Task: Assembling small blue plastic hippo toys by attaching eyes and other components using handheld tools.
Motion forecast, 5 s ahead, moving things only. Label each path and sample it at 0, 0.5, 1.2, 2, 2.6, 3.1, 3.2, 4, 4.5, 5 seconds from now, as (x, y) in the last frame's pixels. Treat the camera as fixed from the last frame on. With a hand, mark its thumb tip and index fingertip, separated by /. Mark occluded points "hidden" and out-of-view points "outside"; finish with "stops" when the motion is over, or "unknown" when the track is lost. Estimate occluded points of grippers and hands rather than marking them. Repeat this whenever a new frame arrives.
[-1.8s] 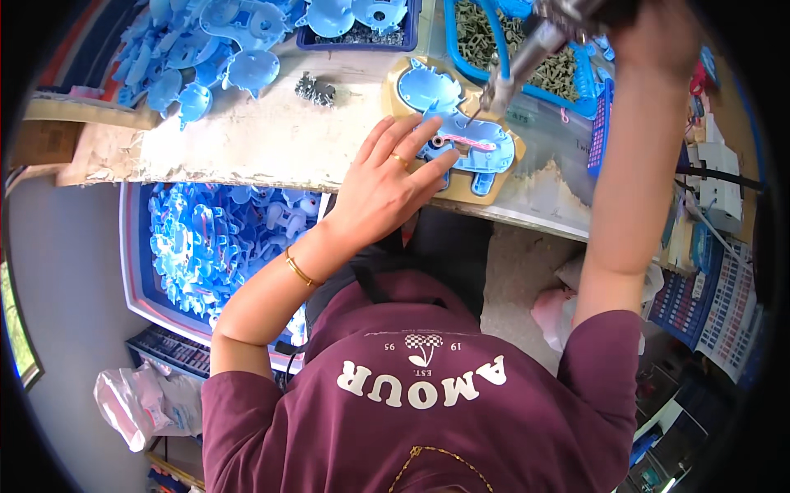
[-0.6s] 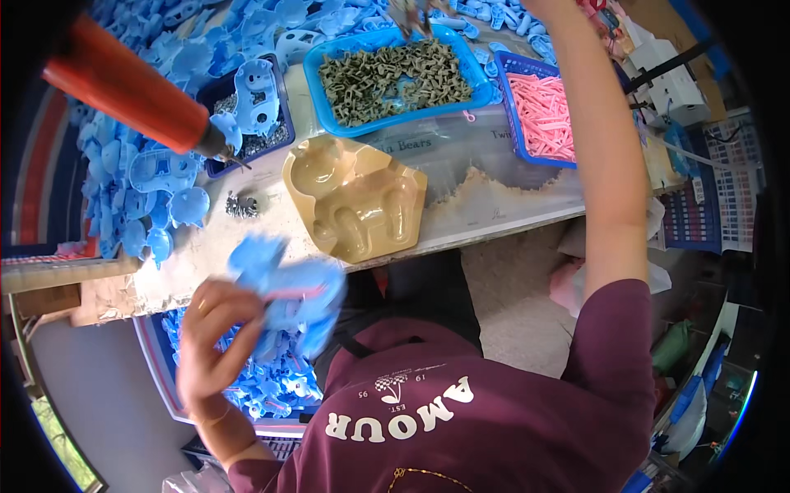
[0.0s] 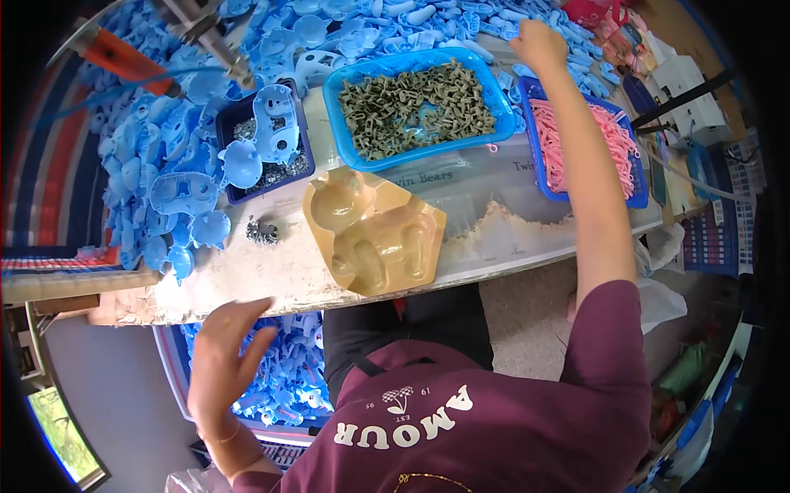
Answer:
blue hippo body shell: (189, 203) (189, 203) (189, 203) (189, 203) (308, 307) (354, 231) (360, 233) (387, 220) (392, 218) (369, 215)
small blue leg piece: hidden (429, 206) (359, 260) (369, 276) stops
small blue leg piece: hidden hidden (445, 44) (417, 243) hidden hidden hidden (412, 264) stops
left hand: (268, 335)/(263, 305) (412, 255)/(425, 221) (370, 290)/(376, 267) (235, 250)/(226, 240) (270, 309)/(279, 316) (352, 283)/(329, 228) (368, 282)/(350, 230) (400, 247)/(385, 203) stops
right hand: (508, 40)/(517, 37) (450, 80)/(448, 87) (463, 52)/(456, 41) (423, 261)/(413, 248) (354, 281)/(307, 278) (406, 261)/(380, 236) (419, 252)/(393, 220) (429, 240)/(406, 198) (430, 243)/(409, 201) (427, 105)/(426, 97)

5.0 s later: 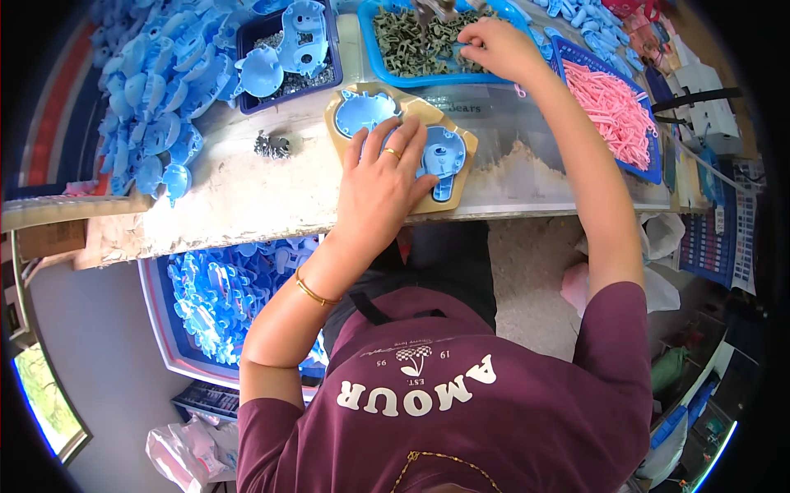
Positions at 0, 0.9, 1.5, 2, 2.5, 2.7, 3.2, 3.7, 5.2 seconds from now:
orange electric screwdriver: (184, 17) (184, 17) (184, 17) (184, 17) (184, 17) hidden hidden hidden (257, 24)
small olive-gray plastic part: hidden hidden (409, 154) (418, 157) (413, 157) (414, 159) (386, 158) hidden (382, 156)
pink plastic link rod: hidden hidden (598, 84) (449, 158) (427, 157) (423, 165) (399, 162) hidden (400, 158)
left hand: (429, 180)/(422, 130) (410, 157)/(408, 139) (394, 144)/(406, 135) (404, 137)/(415, 142) (404, 140)/(413, 146) (399, 143)/(410, 148) (335, 125)/(339, 111) (385, 172)/(383, 156) (300, 103)/(294, 101)
right hand: (467, 50)/(467, 42) (585, 88)/(584, 81) (606, 70)/(599, 68) (457, 162)/(433, 135) (429, 164)/(434, 149) (429, 172)/(425, 150) (409, 160)/(406, 148) (406, 157)/(405, 149) outside

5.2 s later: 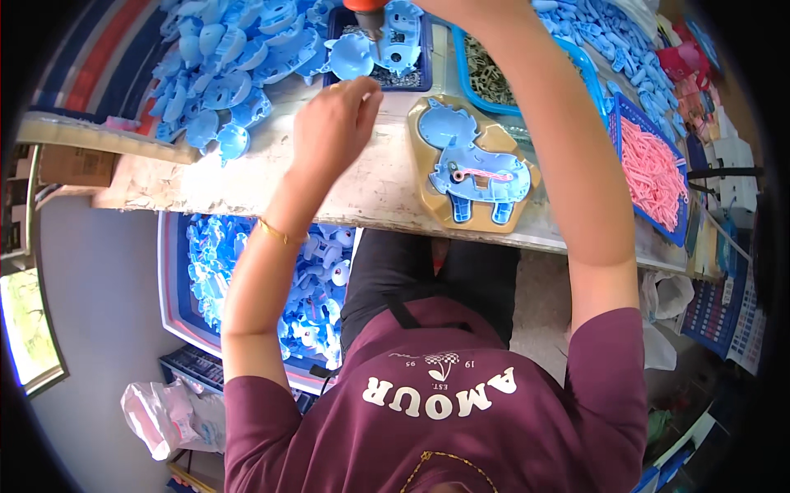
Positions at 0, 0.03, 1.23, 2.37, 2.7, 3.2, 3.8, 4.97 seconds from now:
orange electric screwdriver: (367, 7) (371, 11) (485, 45) (569, 95) (568, 102) (572, 108) (577, 115) (568, 113)
left hand: (387, 96)/(380, 93) (387, 87)/(378, 86) (384, 74)/(381, 69) (489, 191)/(487, 168) (488, 197)/(491, 180) (484, 196)/(480, 180) (510, 192)/(507, 173) (490, 197)/(481, 175)
right hand: outside outside outside (512, 83)/(510, 55) (529, 90)/(533, 75) (534, 87)/(538, 75) (543, 88)/(537, 73) (531, 95)/(536, 92)

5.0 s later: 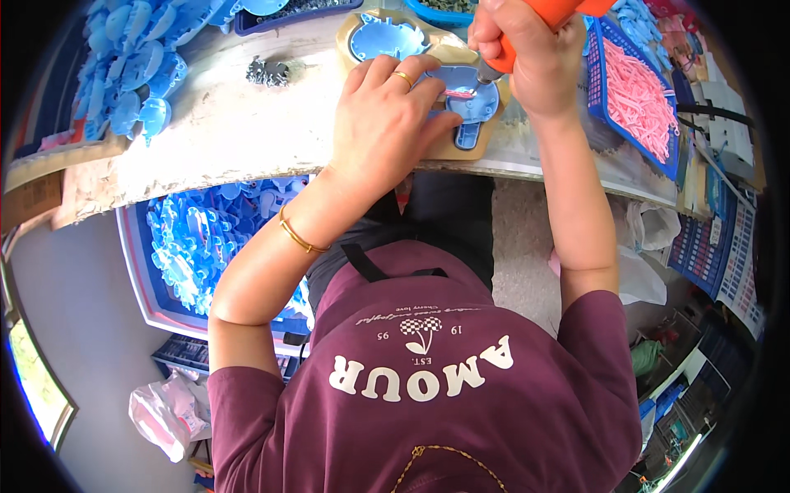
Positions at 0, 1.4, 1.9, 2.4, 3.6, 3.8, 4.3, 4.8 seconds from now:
silver pneumatic screwdriver: hidden outside (443, 5) outside stops
blue hippo body shell: (438, 76) (438, 76) (438, 76) (412, 103) hidden hidden hidden hidden
small blue leg piece: (415, 139) (415, 139) (415, 139) (378, 179) hidden hidden hidden hidden
small blue leg piece: (468, 136) (468, 136) (468, 136) (454, 173) hidden hidden hidden hidden
small blue leg piece: hidden hidden hidden hidden (550, 95) (496, 101) (412, 131) (408, 113)
pink plastic link rod: (457, 94) (457, 94) (457, 94) (419, 114) hidden hidden hidden hidden
left hand: (449, 120)/(435, 95) (417, 137)/(424, 104) (415, 134)/(420, 106) (363, 158)/(359, 141) (495, 115)/(542, 72) (454, 115)/(502, 81) (381, 149)/(418, 110) (402, 159)/(423, 127)

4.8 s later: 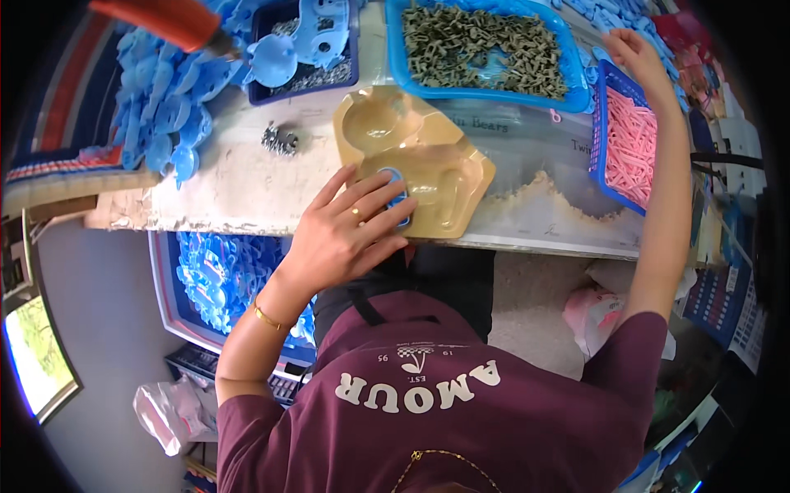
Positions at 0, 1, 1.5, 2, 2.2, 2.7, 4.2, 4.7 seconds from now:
blue hippo body shell: (190, 144) (188, 144) (408, 138) (416, 164) (423, 163) (416, 153) stops
small blue leg piece: (395, 195) (398, 214) stops
small blue leg piece: (607, 37) (448, 196) (447, 216) stops
left hand: (394, 231)/(412, 204) (194, 172)/(185, 164) (334, 210)/(284, 134) (408, 211)/(400, 137) (426, 205)/(419, 135) (438, 199)/(435, 146) (424, 164)/(428, 150) (430, 151)/(436, 152)
right hand: (607, 42)/(608, 43) (464, 204)/(466, 194) (462, 188)/(444, 155) (463, 201)/(454, 148) (467, 198)/(464, 141) (485, 144)/(481, 115) (632, 147)/(634, 141) (537, 187)/(540, 175)

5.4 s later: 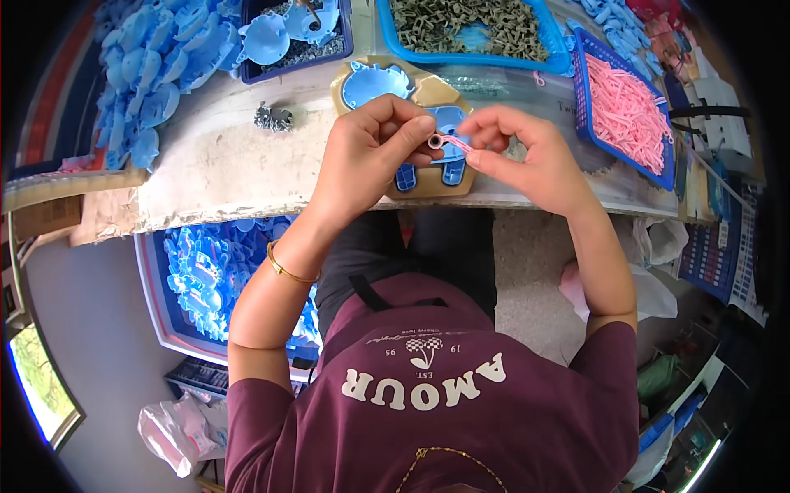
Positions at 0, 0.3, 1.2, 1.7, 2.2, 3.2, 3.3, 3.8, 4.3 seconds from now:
orange electric screwdriver: hidden hidden hidden hidden hidden outside outside outside (417, 34)
small olive-gray plastic part: (433, 139) (430, 142) hidden hidden hidden (389, 134) (389, 134) (389, 134) hidden
pink plastic link rod: (453, 142) (441, 144) (427, 135) (421, 131) stops
left hand: (426, 118)/(428, 124) (424, 123)/(427, 129) (392, 158)/(393, 139) (399, 169)/(399, 146) (400, 165)/(397, 139) (300, 51)/(301, 47) (300, 52)/(301, 47) (373, 89)/(368, 76) (426, 130)/(421, 119)
right hand: (467, 157)/(466, 145) (448, 153)/(444, 134) (415, 144)/(413, 132) (453, 133)/(460, 129) (394, 85)/(392, 67) unknown

